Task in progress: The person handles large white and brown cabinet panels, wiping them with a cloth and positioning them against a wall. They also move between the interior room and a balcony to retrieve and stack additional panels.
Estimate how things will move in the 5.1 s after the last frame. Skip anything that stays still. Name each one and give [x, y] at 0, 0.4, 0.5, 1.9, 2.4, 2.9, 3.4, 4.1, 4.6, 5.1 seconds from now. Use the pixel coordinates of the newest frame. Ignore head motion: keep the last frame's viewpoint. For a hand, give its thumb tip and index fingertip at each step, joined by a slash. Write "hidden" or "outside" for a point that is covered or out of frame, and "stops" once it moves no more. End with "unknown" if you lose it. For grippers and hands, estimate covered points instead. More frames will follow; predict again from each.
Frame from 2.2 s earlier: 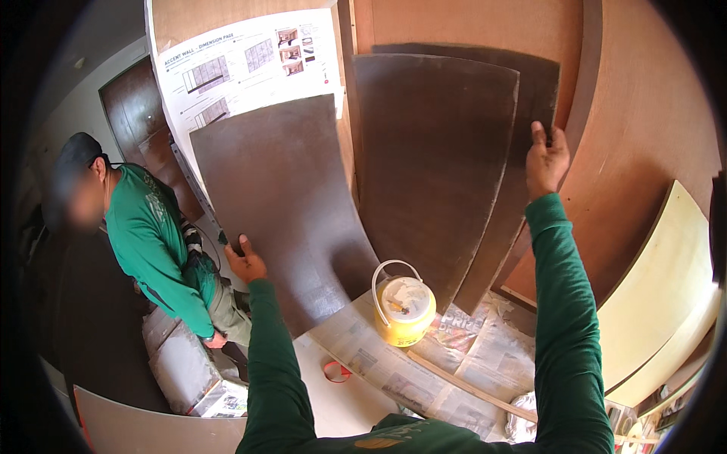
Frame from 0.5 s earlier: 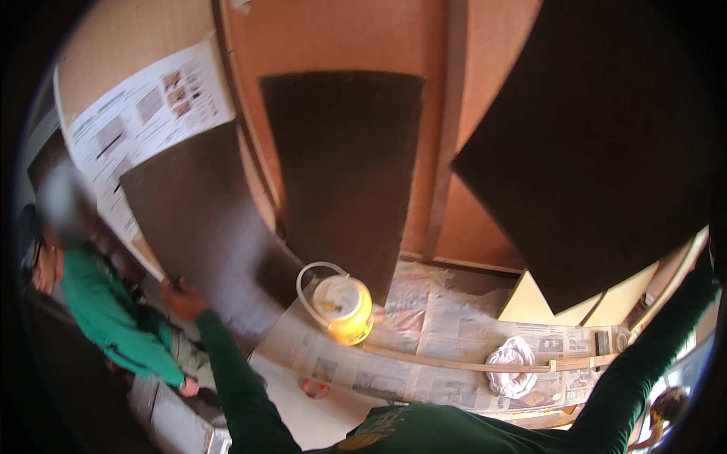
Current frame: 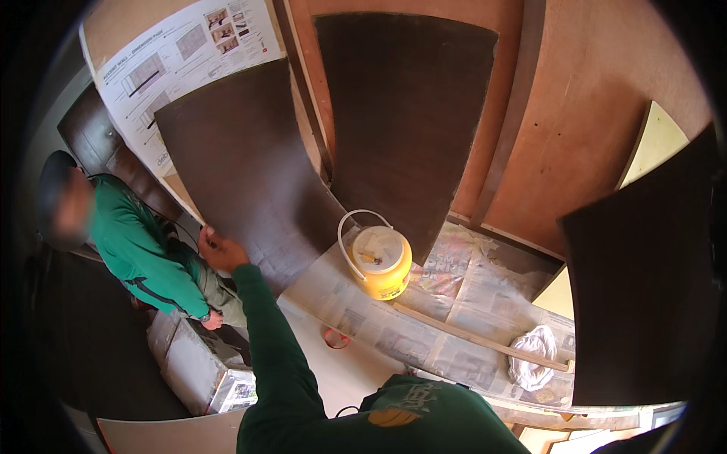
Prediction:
left hand: [210, 229]/[203, 230] [241, 240]/[239, 234] [252, 230]/[253, 223] [702, 322]/[706, 302] unknown

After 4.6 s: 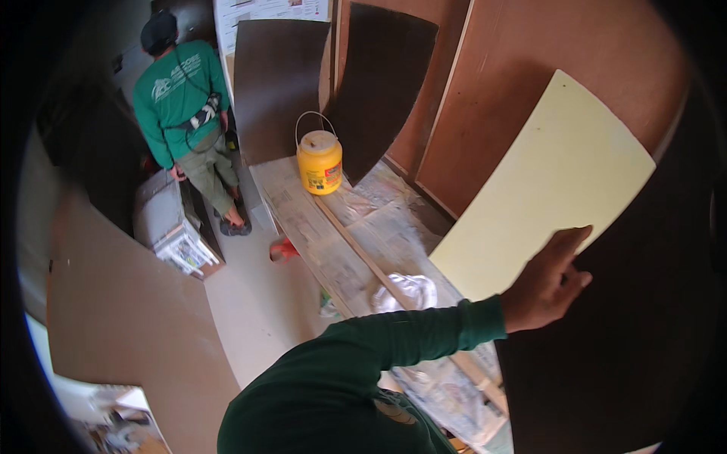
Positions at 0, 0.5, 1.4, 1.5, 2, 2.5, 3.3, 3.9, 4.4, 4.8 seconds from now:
dark brown laminate panel: hidden hidden [471, 102] [464, 102] [454, 104] [437, 86] [449, 106] stops
dark brown laminate panel: [381, 89] [381, 89] [381, 89] [381, 89] [378, 83] [366, 62] [366, 75] stops
dark brown laminate panel: [278, 89] [278, 89] [278, 89] [278, 89] [278, 89] [278, 89] [278, 89] [268, 93] [243, 35] [328, 25]
left hand: [581, 274]/[588, 239] [337, 200]/[340, 196] [378, 50]/[379, 37] [389, 38]/[391, 21] [387, 18]/[391, 5] [364, 9]/outside [284, 33]/[275, 29] [241, 94]/[232, 98] [205, 73]/[200, 72] [242, 9]/[240, 12]

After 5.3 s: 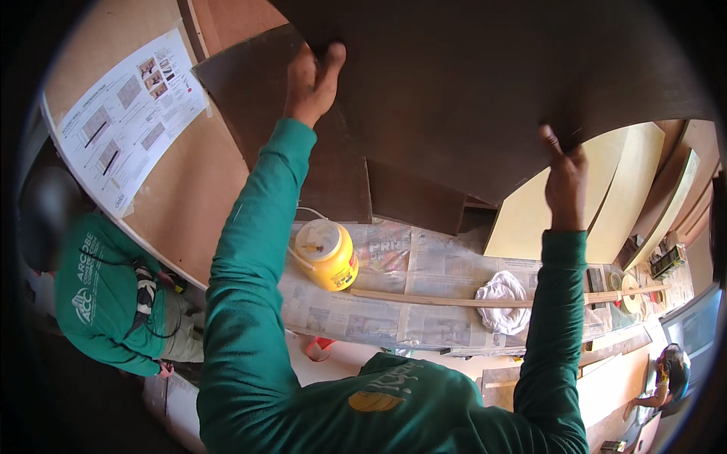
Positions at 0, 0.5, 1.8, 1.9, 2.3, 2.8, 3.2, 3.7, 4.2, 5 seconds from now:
dark brown laminate panel: [466, 74] [379, 97] [392, 79] [461, 74] [664, 263] outside outside outside hidden hidden
left hand: [341, 51]/[329, 57] [311, 126]/[303, 131] [252, 94]/[247, 95] [265, 69]/[266, 77] [524, 173]/[532, 134] [575, 226]/[560, 204] [594, 209]/[589, 203] [609, 378]/[609, 380] [574, 391]/[573, 389] [591, 438]/[588, 429]
right hand: [542, 130]/[546, 120] [440, 155]/[452, 146] [435, 121]/[459, 116] [483, 126]/[508, 122] [637, 330]/[640, 319] unknown

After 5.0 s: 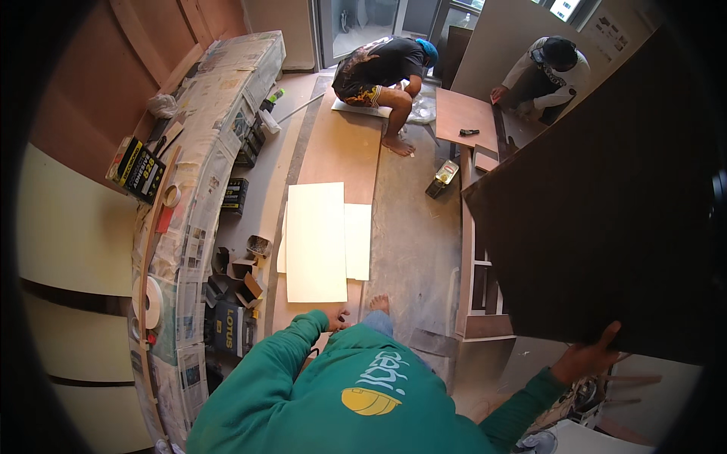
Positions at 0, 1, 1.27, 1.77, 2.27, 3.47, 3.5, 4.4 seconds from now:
dark brown laminate panel: [608, 216] outside outside [250, 44] [243, 48] [230, 85] stops
left hand: [350, 330]/[343, 314] [354, 240]/[354, 243] [371, 218]/[369, 222] [362, 189]/[359, 198] [328, 167]/[337, 175] [401, 146]/[398, 149] [403, 145]/[399, 148] [345, 170]/[348, 176]
right hand: [614, 323]/[626, 329] outside outside [290, 24]/[289, 30] [280, 41]/[278, 49] [259, 85]/[255, 97] [261, 84]/[260, 97] [279, 115]/[286, 116]

